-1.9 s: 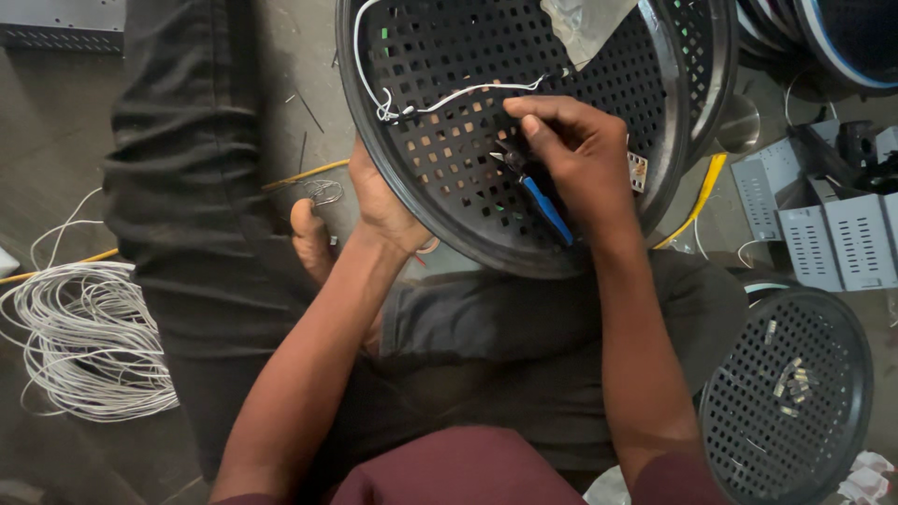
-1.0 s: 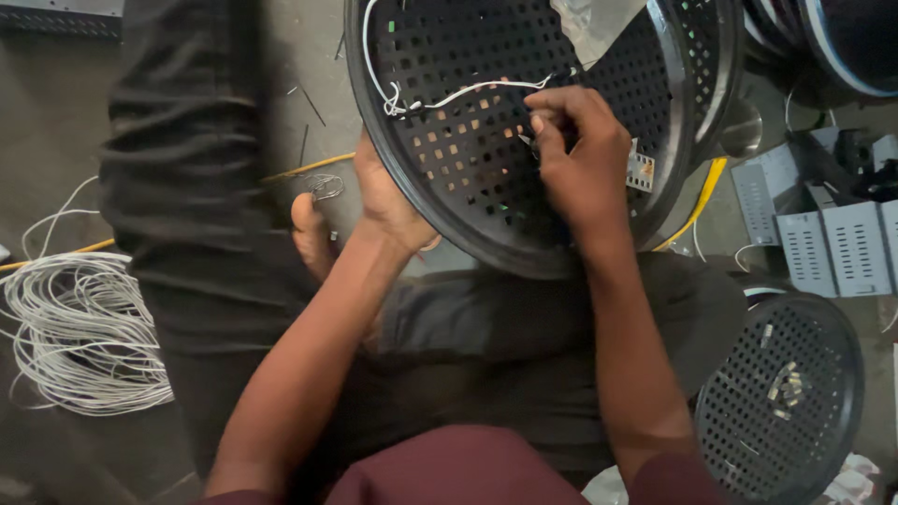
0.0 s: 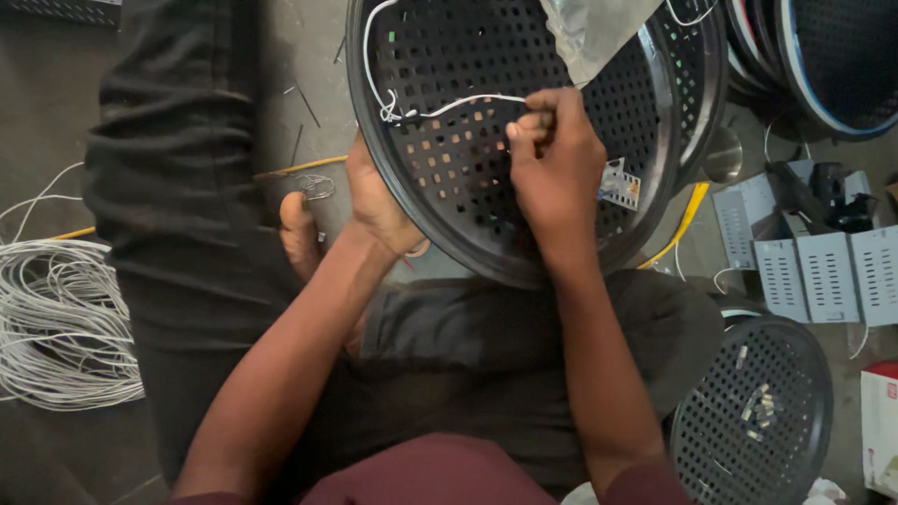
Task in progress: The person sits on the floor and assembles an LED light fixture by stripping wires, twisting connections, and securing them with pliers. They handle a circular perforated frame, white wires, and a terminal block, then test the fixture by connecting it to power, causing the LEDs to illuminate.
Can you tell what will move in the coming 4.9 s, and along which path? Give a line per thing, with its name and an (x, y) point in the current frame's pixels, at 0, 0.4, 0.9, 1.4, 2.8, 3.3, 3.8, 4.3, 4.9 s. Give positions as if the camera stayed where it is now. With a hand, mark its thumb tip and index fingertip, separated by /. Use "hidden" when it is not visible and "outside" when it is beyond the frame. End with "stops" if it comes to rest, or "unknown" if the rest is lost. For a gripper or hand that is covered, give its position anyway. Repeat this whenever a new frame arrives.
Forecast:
round black perforated frame with long wire: (514, 101) (521, 99) (546, 112) stops
long knotted white wire: (474, 97) (479, 95) (501, 103) (523, 108) (525, 107) (532, 107) (512, 110) (506, 115) (515, 123)
left hand: (374, 102)/(442, 103) (378, 112)/(432, 110) (466, 92)/(447, 95) (506, 99)/(508, 87) (517, 108)/(527, 95) (504, 126)/(510, 108) (500, 125)/(495, 100) (490, 112)/(496, 101) (493, 120)/(493, 112)
right hand: (514, 122)/(533, 102) (509, 118)/(530, 93) (530, 120)/(541, 93) (534, 114)/(557, 86) (528, 109)/(559, 78) (540, 114)/(572, 98) (540, 100)/(577, 73) (532, 88)/(555, 81) (542, 74)/(551, 54)

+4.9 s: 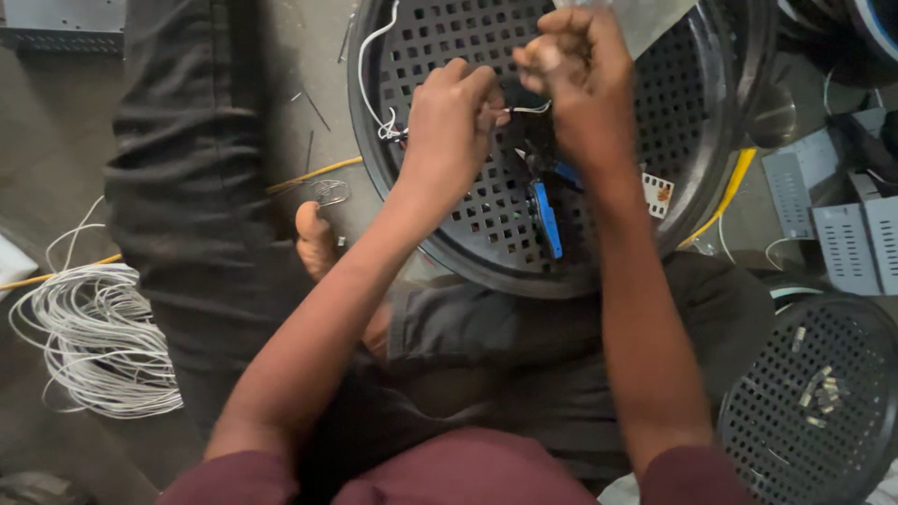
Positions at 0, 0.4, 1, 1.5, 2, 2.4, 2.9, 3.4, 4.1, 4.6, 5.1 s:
blue-handled cutting pliers: (544, 194) (544, 194) (544, 194) (544, 194) (544, 194) (544, 194) (556, 176) (556, 158) (549, 144) (554, 142) (542, 144)
left hand: (490, 108)/(488, 101) (483, 121)/(496, 105) (477, 135)/(497, 101) (467, 135)/(488, 107) (487, 134)/(491, 127) (488, 147)/(495, 131) (496, 116)/(498, 90) (510, 79)/(504, 77) (514, 80)/(502, 75) stops
right hand: (539, 53)/(546, 29) (526, 106)/(524, 95) (513, 81)/(521, 76) (552, 99)/(547, 87) (526, 100)/(525, 98) (522, 85)/(520, 71) (534, 216)/(582, 147) (585, 128)/(533, 150) (570, 119)/(517, 138) (567, 114)/(518, 132) (556, 119)/(516, 135)

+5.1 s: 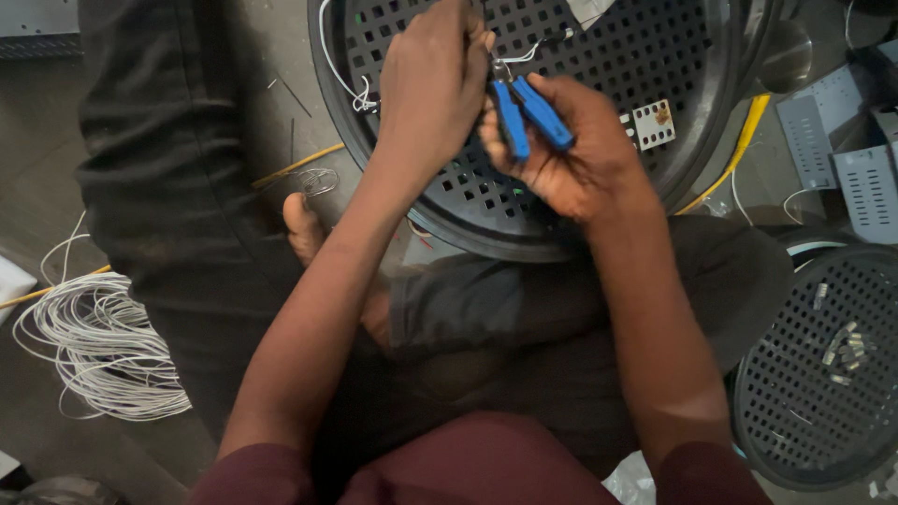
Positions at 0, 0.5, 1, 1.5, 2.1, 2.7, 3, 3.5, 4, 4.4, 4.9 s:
blue-handled cutting pliers: (522, 107) (516, 113) (516, 117) (518, 117) (520, 115) (508, 113) (566, 102) (574, 90) (588, 87) (567, 91) (579, 88)
long knotted white wire: (502, 60) (506, 60) (506, 63) (506, 63) (505, 64) (504, 64) (491, 69) stops
left hand: (485, 34)/(469, 29) (487, 35)/(469, 27) (487, 35)/(467, 32) (484, 41)/(466, 34) (483, 41)/(463, 35) (476, 32)/(456, 22) (469, 27)/(451, 11) (472, 32)/(457, 24) (471, 33)/(456, 24) (472, 33)/(457, 30) (467, 38)/(456, 33)
right hand: (540, 75)/(497, 99) (531, 77)/(493, 103) (534, 78)/(494, 101) (532, 76)/(489, 107) (528, 71)/(494, 99) (512, 66)/(489, 92) (600, 69)/(537, 74) (608, 56)/(553, 60) (610, 54)/(565, 62) (602, 62)/(547, 65) (607, 51)/(553, 54)

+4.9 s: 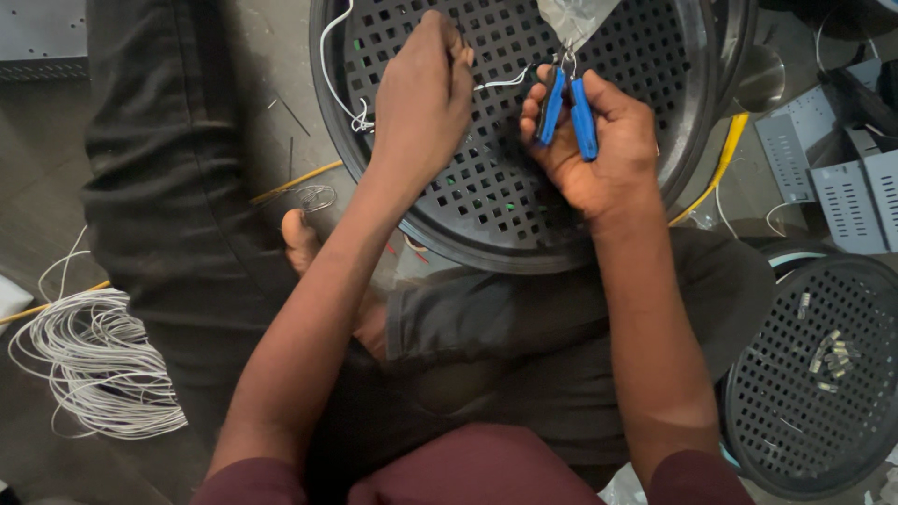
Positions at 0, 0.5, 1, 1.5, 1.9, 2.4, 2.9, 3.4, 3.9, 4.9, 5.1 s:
round black perforated frame with long wire: (516, 76) (516, 76) (516, 76) (516, 76) (506, 74) (532, 71) (519, 80) (518, 68) (517, 81) (483, 102) (470, 95)
blue-handled cutting pliers: (567, 101) (562, 104) (499, 190) (607, 123) (683, 76) (768, 24) (668, 130) (649, 126) (777, 17) outside outside
translucent plastic bag: (575, 18) (575, 18) (575, 18) (575, 18) outside hidden hidden hidden hidden outside outside
small slotted metal plate: (644, 136) (644, 136) (644, 136) (644, 136) (644, 136) (644, 136) (634, 144) (624, 121) (659, 77) outside outside
long knotted white wire: (481, 86) (483, 87) (457, 88) stops
left hand: (462, 55)/(451, 51) (464, 52)/(451, 49) (464, 67)/(456, 91) (280, 57)/(257, 80) (253, 44)/(348, 70) (430, 166)/(425, 152) (427, 181)/(366, 138) (385, 168)/(311, 130) (288, 142)/(284, 134) (383, 202)/(373, 155) (333, 204)/(334, 159)
right hand: (593, 67)/(543, 70) (587, 66)/(542, 78) (493, 182)/(466, 171) outside outside (763, 15)/(762, 20) (625, 146)/(672, 125) (624, 143)/(659, 117) (754, 46)/(788, 9) (740, 3)/outside (715, 0)/outside

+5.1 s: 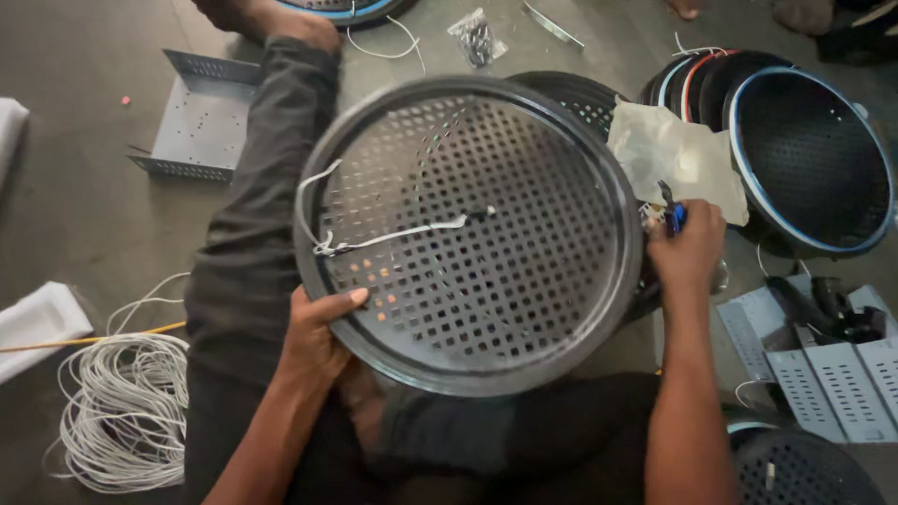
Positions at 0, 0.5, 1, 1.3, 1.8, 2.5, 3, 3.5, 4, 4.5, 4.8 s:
round black perforated frame with long wire: (469, 236) outside outside outside hidden hidden hidden hidden hidden hidden hidden
round black perforated frame with short wire: (582, 112) (582, 112) (582, 112) (582, 112) (562, 140) (547, 128) (495, 145) (498, 159) (493, 165) (487, 190) (488, 188)
blue-handled cutting pliers: (673, 213) (659, 205) (657, 216) (650, 212) (708, 202) (649, 171) (605, 165) (696, 153) (649, 147) (570, 176) (531, 168)
translucent plastic bag: (673, 159) (673, 159) (673, 159) (673, 159) (673, 159) (673, 159) (576, 108) (604, 90) (602, 60) stops
small slotted metal plate: (651, 216) (638, 168) (638, 168) (638, 168) (638, 168) (638, 168) (575, 161) (658, 141) (632, 140) stops
left hand: (358, 290)/(368, 261) outside outside outside (467, 107)/(444, 106) (437, 114)/(425, 90) (382, 151)/(370, 141) (388, 147)/(383, 145) (387, 148)/(385, 143) (372, 147)/(372, 153) (363, 196)/(361, 208)
right hand: (653, 218)/(678, 205) (636, 201)/(660, 201) (633, 209)/(650, 203) (629, 197)/(646, 192) (688, 194)/(711, 203) (629, 183)/(656, 164) (588, 168)/(606, 156) (664, 157)/(691, 145) (637, 149)/(657, 133) (563, 191)/(582, 166) (520, 174)/(541, 159)

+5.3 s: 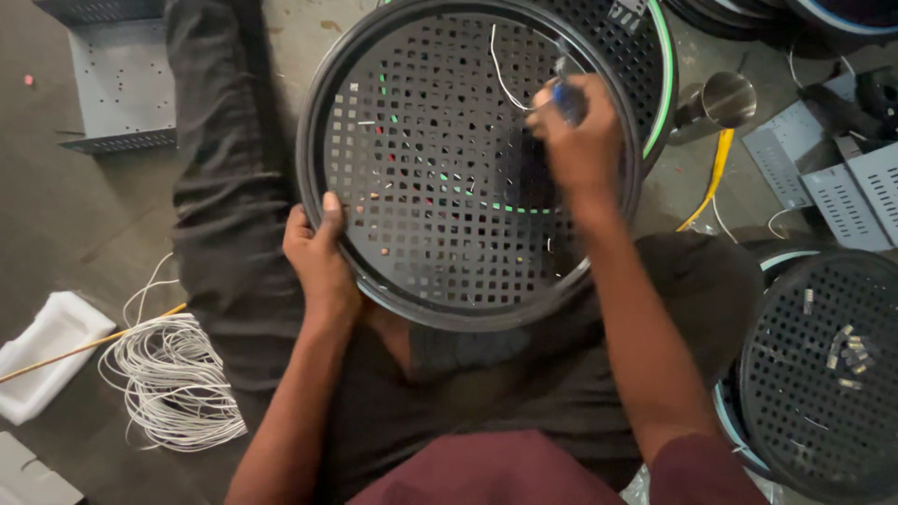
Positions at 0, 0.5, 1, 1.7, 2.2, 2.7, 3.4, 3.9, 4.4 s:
round black perforated frame with short wire: (469, 163) (468, 165) (497, 168) stops
blue-handled cutting pliers: (565, 95) (633, 97) (680, 71) (603, 67) (544, 43) (544, 45) stops
short white wire: (501, 77) (501, 77) (501, 77) outside outside outside outside outside (526, 15)
left hand: (329, 197)/(337, 204) (351, 205)/(343, 186) (408, 142)/(387, 102) outside (500, 9)/(497, 8) (510, 20)/(508, 7) (507, 24)/(513, 9) stops
right hand: (540, 96)/(552, 89) (622, 105)/(652, 93) (659, 57)/(678, 65) (602, 53)/(602, 42) (535, 63)/(554, 18) (534, 66)/(557, 17) (533, 66)/(554, 17) (534, 65)/(556, 19) (534, 65)/(558, 40)

